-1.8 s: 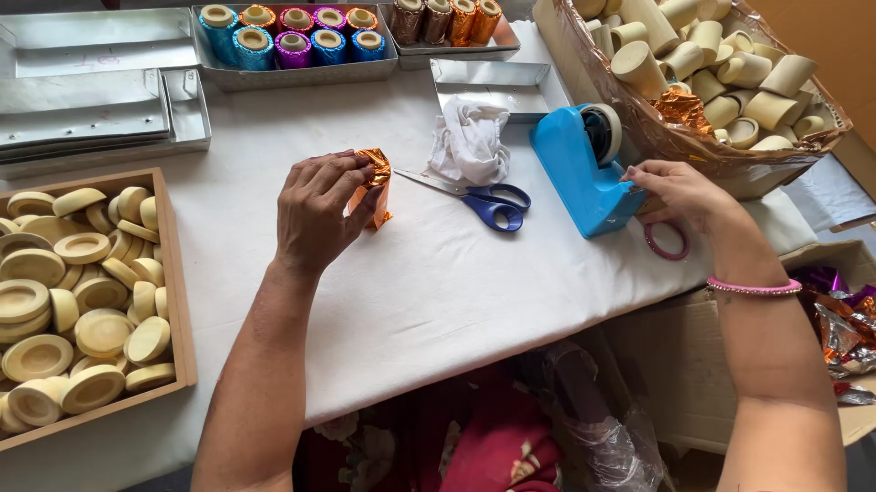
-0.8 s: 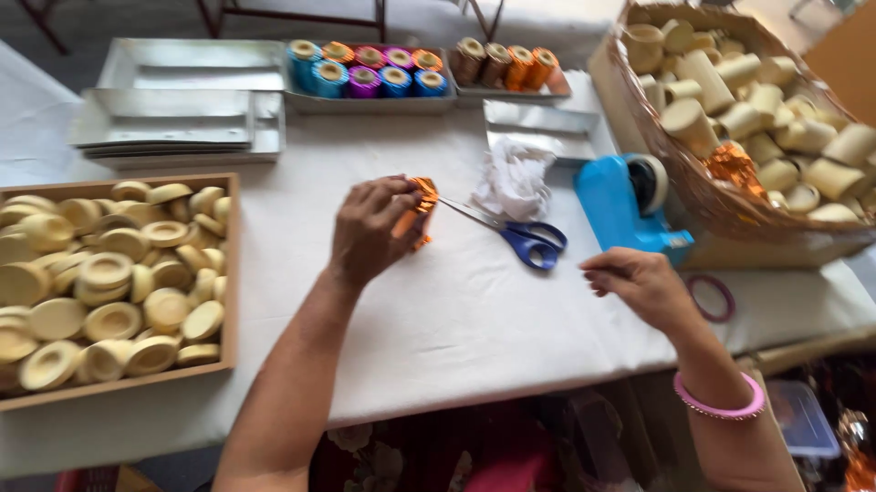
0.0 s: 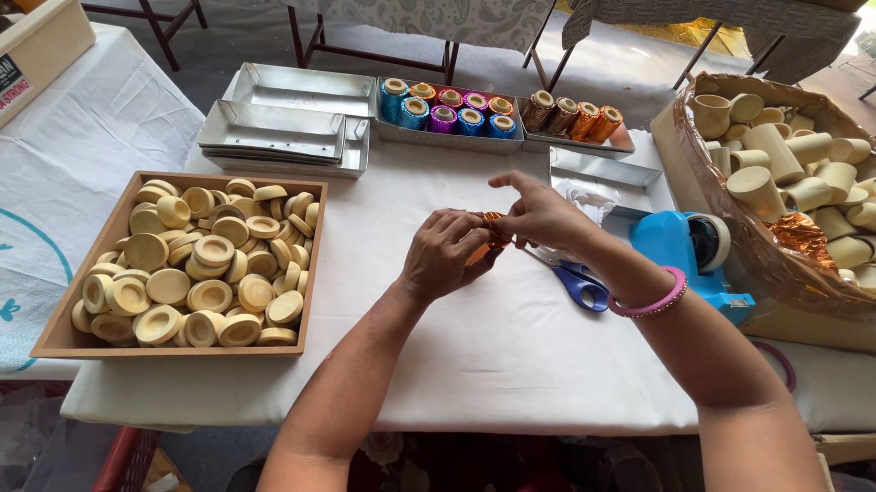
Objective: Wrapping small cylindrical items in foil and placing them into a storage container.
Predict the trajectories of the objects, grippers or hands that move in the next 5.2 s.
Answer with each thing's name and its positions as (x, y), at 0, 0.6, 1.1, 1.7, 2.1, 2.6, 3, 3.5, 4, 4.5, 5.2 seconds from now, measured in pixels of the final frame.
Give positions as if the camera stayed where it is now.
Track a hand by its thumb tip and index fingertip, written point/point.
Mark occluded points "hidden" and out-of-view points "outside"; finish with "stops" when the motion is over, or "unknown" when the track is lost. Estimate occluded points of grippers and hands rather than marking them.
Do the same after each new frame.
orange foil-wrapped cylinder: (485, 236) (480, 232) (483, 231) (479, 227) (477, 222) (461, 218) (471, 216) (477, 221) (478, 226) (482, 232) (483, 239)
left hand: (498, 250)/(488, 235) (488, 244)/(478, 231) (492, 245)/(481, 220) (472, 232)/(472, 197) (489, 256)/(473, 198) (481, 235)/(453, 200) (481, 233)/(449, 209) (484, 238)/(473, 211) (490, 246)/(471, 204) (490, 243)/(479, 218) (495, 248)/(490, 227)
right hand: (490, 222)/(495, 184) (509, 233)/(503, 193) (498, 241)/(488, 184) (480, 258)/(478, 222) (487, 237)/(507, 184) (499, 222)/(522, 212) (477, 234)/(485, 215) (478, 237)/(492, 214) (479, 238)/(494, 228) stops

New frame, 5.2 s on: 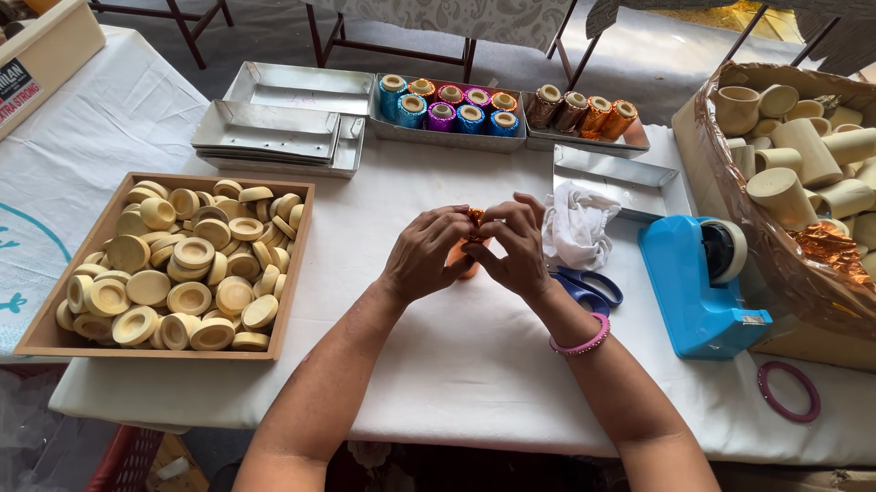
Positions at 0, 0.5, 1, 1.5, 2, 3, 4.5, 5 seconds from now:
orange foil-wrapped cylinder: (467, 243) (465, 243) (469, 244) (467, 247) (463, 245) (484, 232) (473, 249) (471, 245)
right hand: (462, 246)/(478, 237) (469, 239)/(478, 238) (469, 245)/(492, 219) (473, 247)/(489, 225) (462, 249)/(478, 232) (290, 250)/(277, 241) (487, 240)/(472, 216) (492, 248)/(501, 237)

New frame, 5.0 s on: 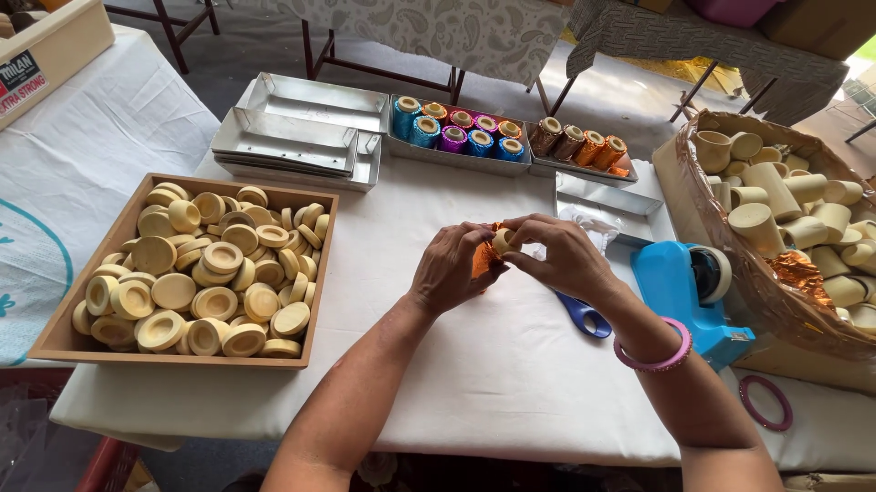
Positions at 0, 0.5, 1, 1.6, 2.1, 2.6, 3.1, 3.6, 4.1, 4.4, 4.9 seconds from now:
orange foil-wrapped cylinder: (483, 256) (486, 258) (482, 259) (487, 243) (505, 241) (503, 242) (491, 257) stops
round wooden lid: hidden hidden hidden hidden hidden (269, 298) (425, 202) (504, 240) stops
left hand: (506, 267)/(489, 235) (507, 270)/(492, 226) (504, 263)/(485, 227) (503, 252)/(488, 205) (509, 261)/(509, 233) (513, 257)/(510, 232) (502, 261)/(499, 236) (506, 261)/(489, 212) (505, 264)/(485, 210) (507, 263)/(488, 230) (506, 261)/(490, 231)
right hand: (505, 259)/(513, 249) (505, 251)/(495, 229) (499, 252)/(489, 238) (513, 231)/(506, 208) (284, 312)/(252, 286) (278, 312)/(251, 294) (436, 212)/(434, 189) (506, 252)/(507, 234) (500, 252)/(490, 229) (501, 251)/(493, 232) (510, 243)/(503, 228)

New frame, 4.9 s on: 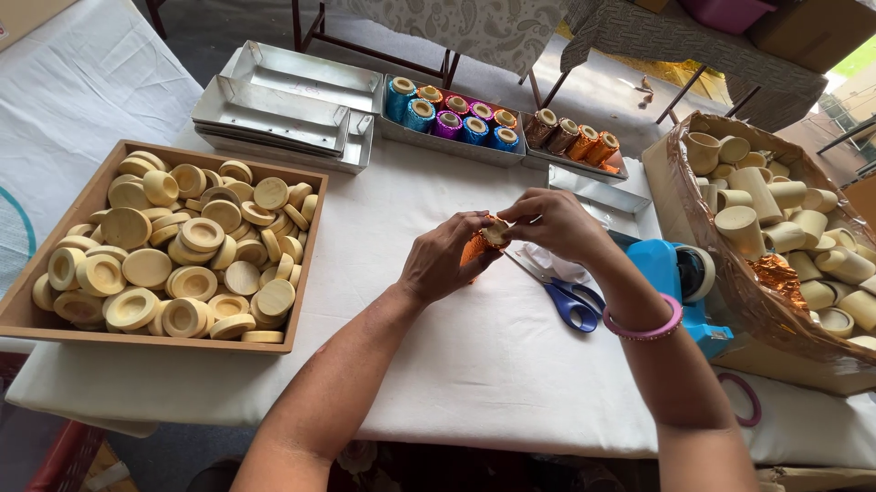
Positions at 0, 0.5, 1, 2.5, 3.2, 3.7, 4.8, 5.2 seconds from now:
orange foil-wrapped cylinder: (479, 246) (477, 250) (482, 252) (478, 250) (388, 39) (357, 65) (373, 71) (373, 71)
round wooden lid: (495, 232) (489, 236) (495, 236) (488, 236) (397, 5) (360, 40) (378, 46) (378, 46)
left hand: (499, 253)/(485, 221) (495, 253)/(486, 221) (497, 258)/(488, 221) (490, 275)/(475, 230) (407, 59)/(372, 23) (369, 79)/(340, 55) (480, 145)/(459, 103) (479, 233)/(464, 199)
right hand: (503, 235)/(498, 219) (504, 221)/(495, 222) (503, 224)/(491, 217) (600, 204)/(600, 183) (450, 260)/(438, 240) (449, 264)/(442, 252) (458, 256)/(459, 254) (802, 264)/(808, 260)

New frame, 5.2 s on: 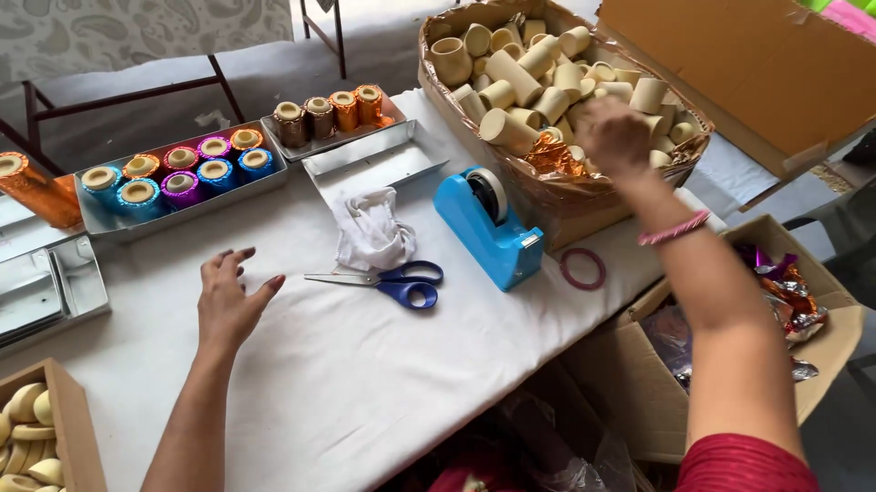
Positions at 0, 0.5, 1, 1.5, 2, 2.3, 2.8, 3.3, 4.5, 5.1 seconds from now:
small plain wooden cup: (647, 94) (647, 94) (662, 96) (542, 131) (229, 300) (220, 296) (207, 290) (203, 295) (205, 295) (204, 281)
white cloth: (371, 230) (371, 230) (371, 230) (371, 230) (351, 229) (226, 276) (272, 273) (252, 284) (251, 273) (276, 256)
left hand: (285, 279)/(248, 253) (270, 274)/(248, 262) (277, 273)/(257, 261) (271, 278)/(259, 267) (223, 251)/(247, 263) (218, 257)/(242, 258) (187, 264)/(207, 267) (181, 269)/(213, 271) (195, 267)/(226, 258) (211, 265)/(217, 244)
right hand: (584, 124)/(587, 118) (595, 171)/(598, 152) (641, 137)/(682, 95) (558, 163)/(578, 128) (349, 244)/(349, 222) (252, 281)/(241, 273) (284, 263)/(266, 254) (262, 306)/(249, 285) (251, 297)/(244, 275) (276, 262)/(275, 244)

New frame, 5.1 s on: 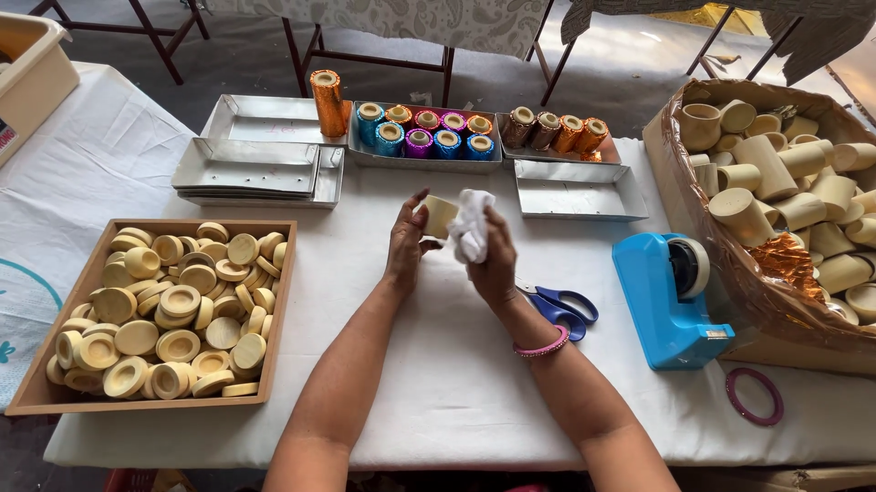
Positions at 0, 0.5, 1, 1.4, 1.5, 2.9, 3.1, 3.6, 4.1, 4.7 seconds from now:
small plain wooden cup: (438, 216) (444, 218) (439, 220) (441, 225) (446, 223) (429, 232) (428, 235) (444, 240) stops
white cloth: (471, 225) (470, 225) (474, 225) (456, 222) (470, 224) (448, 256) (448, 244) (452, 248) stops
left hand: (428, 209)/(432, 196) (452, 228)/(440, 214) (452, 237)/(436, 206) (450, 236)/(439, 207) (445, 239)/(440, 207) (412, 206)/(421, 216) (417, 209)/(424, 220) (430, 218)/(437, 222) (430, 217)/(442, 229) (430, 222)/(441, 228)
right hand: (469, 230)/(477, 215) (473, 225)/(469, 209) (474, 220)/(482, 203) (453, 237)/(457, 214) (468, 229)/(480, 203) (438, 257)/(448, 241) (451, 244)/(444, 225) (455, 240)/(454, 231) (457, 244)/(459, 227) (461, 244)/(462, 223)

